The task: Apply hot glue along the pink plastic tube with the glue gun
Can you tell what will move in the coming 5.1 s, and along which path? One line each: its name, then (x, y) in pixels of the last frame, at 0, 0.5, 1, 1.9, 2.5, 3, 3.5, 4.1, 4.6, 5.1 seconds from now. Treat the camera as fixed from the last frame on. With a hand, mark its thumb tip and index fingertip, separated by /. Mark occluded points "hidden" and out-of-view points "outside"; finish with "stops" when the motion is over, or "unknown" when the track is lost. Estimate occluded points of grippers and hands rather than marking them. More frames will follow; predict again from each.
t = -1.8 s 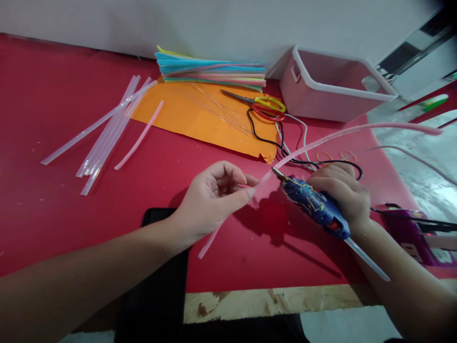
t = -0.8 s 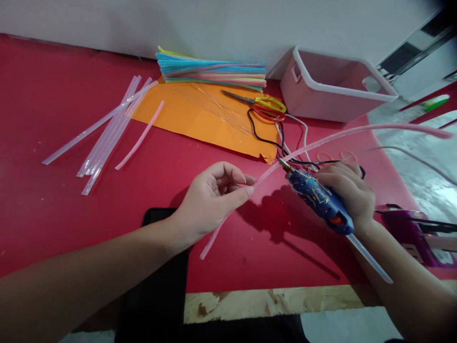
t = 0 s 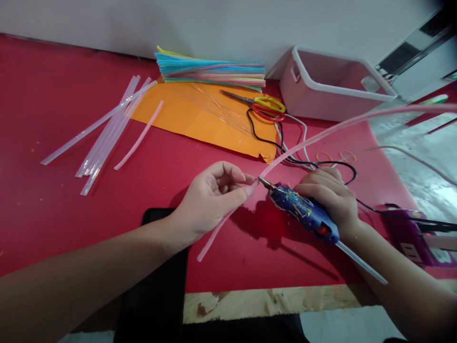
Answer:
long pink plastic tube: (281, 158) (281, 159) (280, 159) (281, 160) (245, 139) (293, 189) (302, 196) (315, 183) (315, 186) (314, 192)
blue hot glue gun: (304, 211) (308, 209) (312, 207) (316, 205) (292, 209) (276, 207) stops
left hand: (257, 192)/(239, 184) (259, 192)/(240, 187) (259, 194)/(240, 187) (257, 198)/(241, 188) (231, 170)/(215, 165) (249, 209)/(257, 211) (258, 211)/(259, 207) (277, 201)/(260, 219) (288, 214)/(262, 229) (294, 221)/(269, 240)
right hand: (299, 199)/(289, 198) (304, 199)/(292, 196) (303, 194)/(294, 195) (306, 192)/(300, 194) (291, 196)/(285, 195) (297, 206)/(274, 192) (276, 213)/(269, 205) (299, 187)/(297, 194) (277, 202)/(279, 207) (310, 203)/(290, 194)

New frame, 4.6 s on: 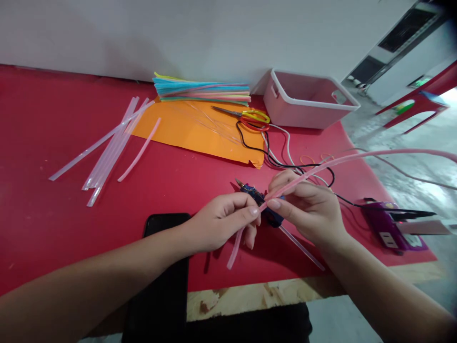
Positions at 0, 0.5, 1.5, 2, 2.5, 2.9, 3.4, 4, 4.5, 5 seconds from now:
long pink plastic tube: (291, 185) (291, 190) (279, 184) (277, 187) (255, 153) (250, 152) (257, 158) stops
blue hot glue gun: (266, 208) (266, 208) (266, 208) (266, 208) (268, 198) (310, 201) (289, 203) stops
left hand: (271, 210)/(253, 226) (277, 215)/(258, 234) (258, 210)/(252, 222) (258, 213)/(251, 204) (253, 186)/(228, 190) (250, 184)/(226, 187) (248, 188)/(228, 187) (247, 190)/(222, 192) stops
right hand: (263, 201)/(266, 205) (289, 199)/(274, 194) (292, 176)/(291, 181) (279, 183)/(277, 185) (287, 200)/(267, 190) (280, 197)/(284, 195) (274, 207)/(271, 197) stops

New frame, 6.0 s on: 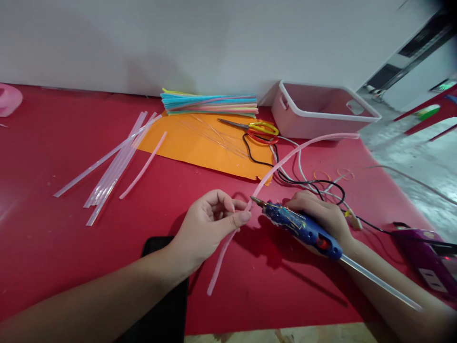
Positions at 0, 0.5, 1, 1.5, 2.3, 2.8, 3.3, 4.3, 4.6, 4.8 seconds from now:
long pink plastic tube: (263, 182) (263, 183) (261, 184) (263, 184) (265, 184) (263, 186) (271, 202) (275, 211) stops
blue hot glue gun: (302, 227) (303, 226) (302, 226) (302, 225) (308, 225) (309, 220) (321, 233) (324, 240) (326, 242) (325, 246)
left hand: (257, 212)/(230, 216) (257, 211)/(228, 214) (257, 214)/(229, 215) (255, 217)/(233, 213) (258, 219)/(235, 212) (257, 218)/(238, 205) (263, 230)/(247, 213) (269, 235)/(254, 230) (266, 235)/(256, 233) (261, 231)/(255, 234)
right hand: (285, 222)/(282, 217) (285, 223)/(283, 216) (285, 221)/(284, 215) (285, 222)/(284, 215) (289, 217)/(288, 214) (290, 214)/(290, 209) (287, 221)/(279, 210) (279, 229)/(274, 199) stops

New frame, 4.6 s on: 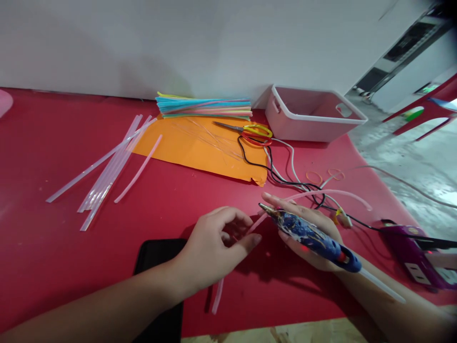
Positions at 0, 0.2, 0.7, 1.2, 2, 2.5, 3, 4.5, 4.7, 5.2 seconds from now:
long pink plastic tube: (268, 213) (268, 214) (274, 210) (257, 179) (271, 188) stops
blue hot glue gun: (317, 240) (315, 244) (328, 245) (318, 241) (303, 244) (304, 243) (303, 243) (307, 239) (299, 244) (300, 245)
left hand: (260, 235)/(251, 233) (255, 231)/(250, 235) (247, 227)/(246, 231) (237, 205)/(232, 213) (247, 221)/(240, 221) (248, 226)/(246, 217) (249, 230)/(245, 218) (249, 222)/(242, 219) stops
right hand: (273, 229)/(267, 198) (274, 232)/(266, 200) (281, 232)/(277, 203) (280, 233)/(281, 235) (277, 236)/(271, 234) (279, 236)/(274, 232) (279, 236)/(273, 233) (280, 230)/(276, 230) (277, 233)/(272, 231) (278, 240)/(270, 233)

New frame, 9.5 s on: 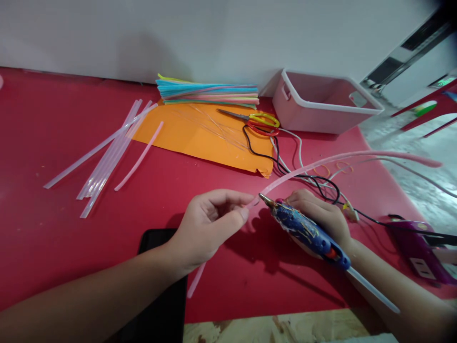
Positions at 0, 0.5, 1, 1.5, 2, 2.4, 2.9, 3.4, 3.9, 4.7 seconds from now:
blue hot glue gun: (311, 233) (311, 232) (311, 229) (311, 228) (311, 226) (309, 221) (304, 226) (305, 223) (306, 222) (305, 227)
left hand: (255, 215)/(254, 206) (255, 215)/(255, 203) (253, 216)/(258, 200) (254, 216)/(260, 199) (253, 215)/(258, 200) (248, 212)/(252, 199) (250, 210)/(252, 196) stops
right hand: (284, 226)/(277, 219) (285, 222)/(280, 219) (286, 219)/(282, 219) (288, 220)/(284, 218) (287, 218)/(286, 217) (285, 217)/(286, 214) (283, 220)/(280, 219) (283, 220)/(282, 216) (283, 219)/(284, 214) (281, 220)/(279, 219)

